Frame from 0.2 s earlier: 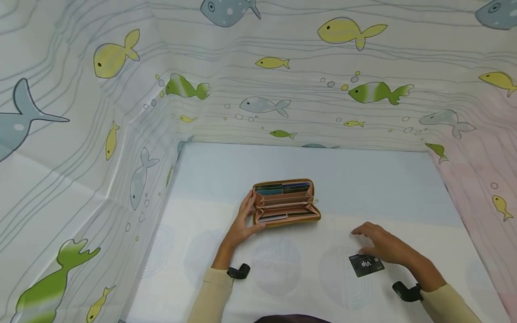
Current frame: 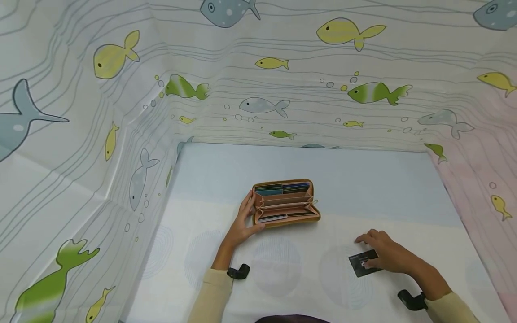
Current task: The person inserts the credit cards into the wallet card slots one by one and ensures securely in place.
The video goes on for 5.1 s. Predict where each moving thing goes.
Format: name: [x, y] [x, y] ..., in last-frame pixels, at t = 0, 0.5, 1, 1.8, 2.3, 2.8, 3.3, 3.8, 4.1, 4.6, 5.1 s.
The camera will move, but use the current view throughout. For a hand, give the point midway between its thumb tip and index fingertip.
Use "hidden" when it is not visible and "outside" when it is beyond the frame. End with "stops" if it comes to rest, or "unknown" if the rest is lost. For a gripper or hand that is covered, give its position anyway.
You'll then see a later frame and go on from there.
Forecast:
black VIP card: [366, 263] [365, 263] [365, 264] [366, 265] [355, 237] [335, 209] [313, 207] [293, 211] [288, 212] [295, 215] [299, 216]
right hand: [356, 257] [360, 267] [360, 270] [363, 262] [355, 236] [337, 212] [312, 210] [292, 214] [288, 215] [290, 220] [303, 223]

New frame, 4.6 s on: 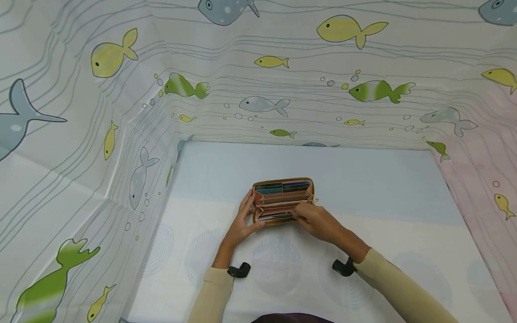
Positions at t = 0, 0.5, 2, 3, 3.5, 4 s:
right hand: [290, 220] [303, 222] stops

